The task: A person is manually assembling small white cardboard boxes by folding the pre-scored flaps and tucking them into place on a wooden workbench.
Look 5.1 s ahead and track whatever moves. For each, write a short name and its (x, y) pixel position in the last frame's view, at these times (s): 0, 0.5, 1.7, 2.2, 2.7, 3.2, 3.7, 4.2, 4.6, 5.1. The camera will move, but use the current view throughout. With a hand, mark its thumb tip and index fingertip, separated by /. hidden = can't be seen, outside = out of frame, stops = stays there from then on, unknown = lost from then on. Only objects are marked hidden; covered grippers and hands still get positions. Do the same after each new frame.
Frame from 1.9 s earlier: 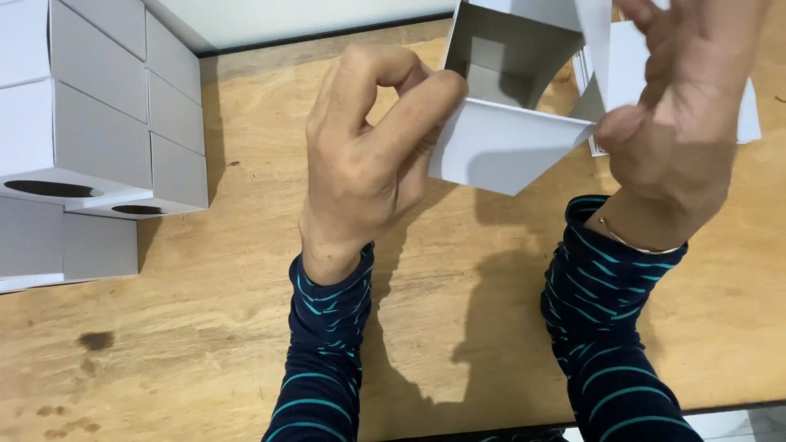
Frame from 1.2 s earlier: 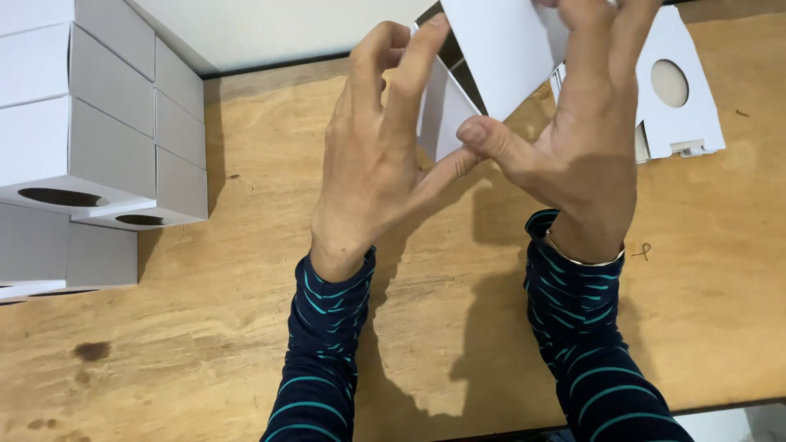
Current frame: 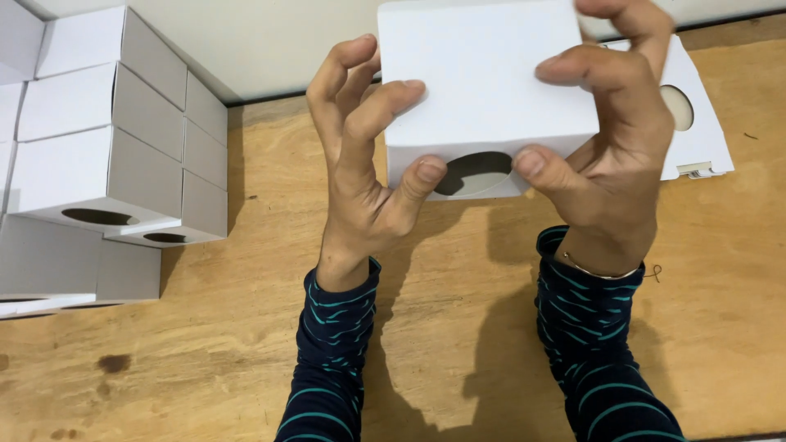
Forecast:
white cardboard box with oval window: (481, 101) (460, 108) (433, 105) (437, 110) (432, 111) (434, 108) (433, 112) (428, 110) (441, 111) (452, 113)
left hand: (431, 158)/(417, 94) (465, 157)/(449, 116) (448, 152)/(438, 123) (449, 142)/(443, 122) (459, 147)/(454, 125) (456, 143)/(460, 127) (452, 138)/(460, 126) (454, 142)/(458, 126) (449, 146)/(444, 125) (460, 154)/(446, 125)
right hand: (517, 149)/(549, 73) (480, 148)/(505, 95) (489, 141)/(485, 120) (495, 140)/(513, 121) (488, 144)/(495, 135) (483, 149)/(488, 136) (481, 149)/(484, 135) (472, 146)/(477, 140) (497, 142)/(503, 125) (485, 146)/(488, 134)

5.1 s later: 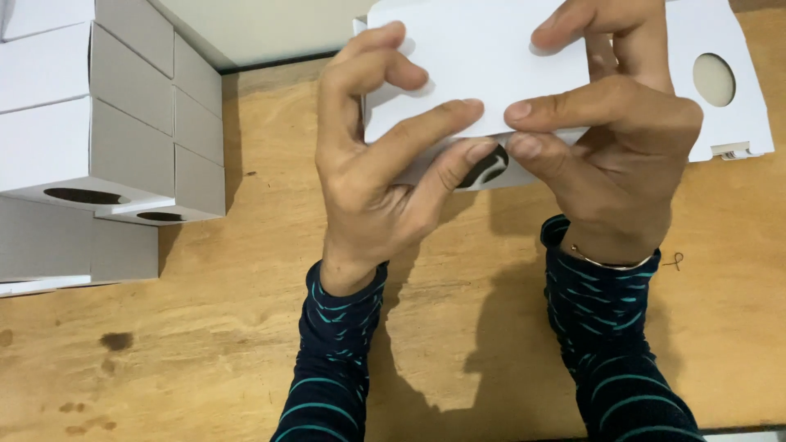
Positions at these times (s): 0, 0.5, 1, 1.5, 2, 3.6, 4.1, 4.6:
white cardboard box with oval window: (476, 91) (483, 97) (495, 106) (509, 99) (526, 105) (524, 89) (511, 75) (495, 161)
left hand: (483, 141)/(469, 106) (472, 153)/(473, 133) (463, 160)/(464, 140) (467, 157)/(470, 131) (465, 164)/(473, 129) (515, 168)/(463, 37) (526, 157)/(465, 26) (539, 224)/(489, 32)
right hand: (514, 131)/(517, 116) (526, 138)/(523, 115) (542, 135)/(544, 115) (568, 129)/(563, 95) (589, 125)/(580, 93) unknown

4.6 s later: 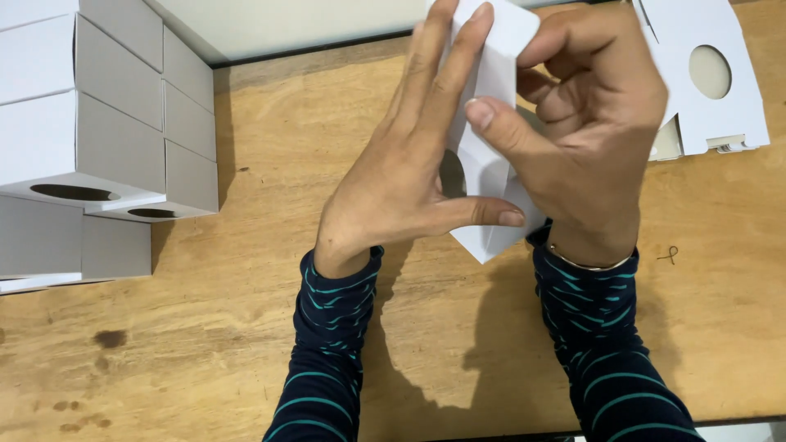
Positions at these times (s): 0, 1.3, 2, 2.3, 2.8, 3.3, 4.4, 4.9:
white cardboard box with oval window: (489, 153) (464, 187) (447, 176) (451, 146) (434, 148) (445, 158) (456, 153) (469, 151)
left hand: (533, 217)/(482, 21) (461, 137)/(436, 54) (440, 105)/(420, 103) (450, 90)/(430, 65) (448, 89)/(459, 94) (446, 94)/(464, 99) (443, 102)/(460, 99) (442, 102)/(461, 111)
right hand: (472, 96)/(532, 58) (550, 86)/(541, 56) (533, 73)/(542, 61) (508, 68)/(518, 71) (472, 91)/(480, 86) (481, 88)/(482, 101) (487, 94)/(486, 91) (486, 94)/(492, 95)

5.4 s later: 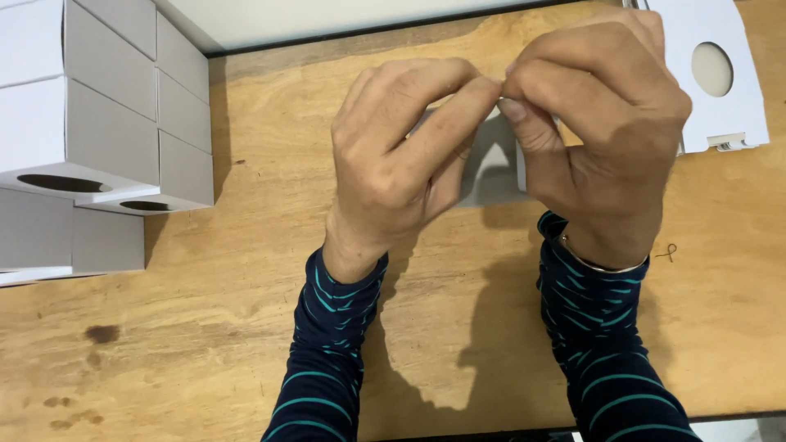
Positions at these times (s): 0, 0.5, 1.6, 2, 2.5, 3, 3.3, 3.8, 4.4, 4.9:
white cardboard box with oval window: (481, 150) (481, 138) (494, 137) (501, 142) (489, 158) (480, 172) (492, 155) (500, 149) (481, 149) (479, 138)
left hand: (476, 98)/(491, 90) (471, 97)/(462, 99) (491, 107)/(438, 125) (484, 108)/(439, 127) (485, 110)/(442, 132) (492, 109)/(475, 115) (481, 116)/(448, 127) (483, 114)/(437, 134) (461, 81)/(430, 103) (446, 66)/(435, 80)
right hand: (506, 88)/(510, 93) (497, 77)/(501, 81) (523, 74)/(530, 73) (549, 69)/(560, 60) (508, 77)/(513, 85) (500, 105)/(502, 106) (543, 88)/(542, 87) (553, 72)/(556, 66) (532, 46)/(536, 64) (527, 41)/(535, 64)

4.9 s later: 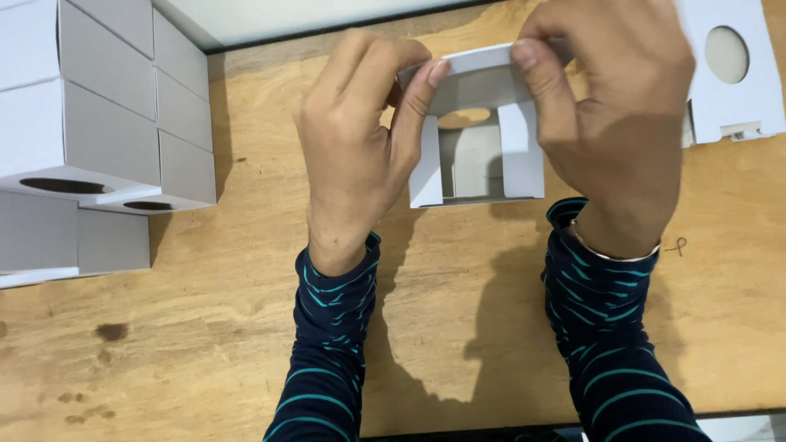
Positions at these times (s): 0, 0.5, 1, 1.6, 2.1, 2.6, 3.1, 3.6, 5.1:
white cardboard box with oval window: (474, 133) (459, 117) (453, 114) stops
left hand: (438, 59)/(427, 74) (424, 67)/(418, 73) (418, 82)/(413, 90) (389, 110)/(414, 107) (398, 114)/(426, 109) (409, 115)/(433, 110) (435, 136)/(423, 124) (414, 154)/(412, 143) (415, 147)/(413, 134)
right hand: (523, 30)/(533, 54) (493, 50)/(504, 61) (486, 69)/(487, 63) (494, 98)/(482, 84) (487, 108)/(486, 97) (493, 113)/(487, 104) (495, 121)/(493, 100) (490, 146)/(503, 121) (498, 127)/(515, 114)

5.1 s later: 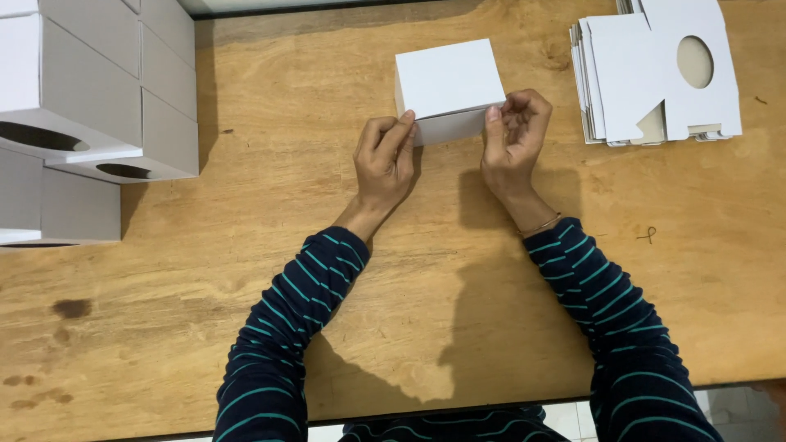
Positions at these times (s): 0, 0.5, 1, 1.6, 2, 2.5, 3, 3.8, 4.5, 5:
white cardboard box with oval window: (450, 91) (449, 89) (447, 88) (437, 94) (435, 97) (431, 102) (409, 93) (244, 25) (226, 23) (215, 24)
left hand: (411, 126)/(410, 112) (417, 133)/(420, 110) (422, 139)/(421, 110) (454, 169)/(372, 96) (454, 174)/(392, 100) (450, 169)/(386, 113) (404, 144)/(349, 84) (243, 74)/(205, 59) (271, 73)/(222, 51) (277, 75)/(231, 48)
right hand: (494, 110)/(511, 98) (484, 116)/(498, 96) (482, 115)/(494, 98) (436, 166)/(450, 162) (481, 127)/(489, 103) (451, 161)/(458, 119) (447, 142)/(472, 96) (287, 77)/(294, 12) (285, 76)/(282, 34) (279, 72)/(271, 35)

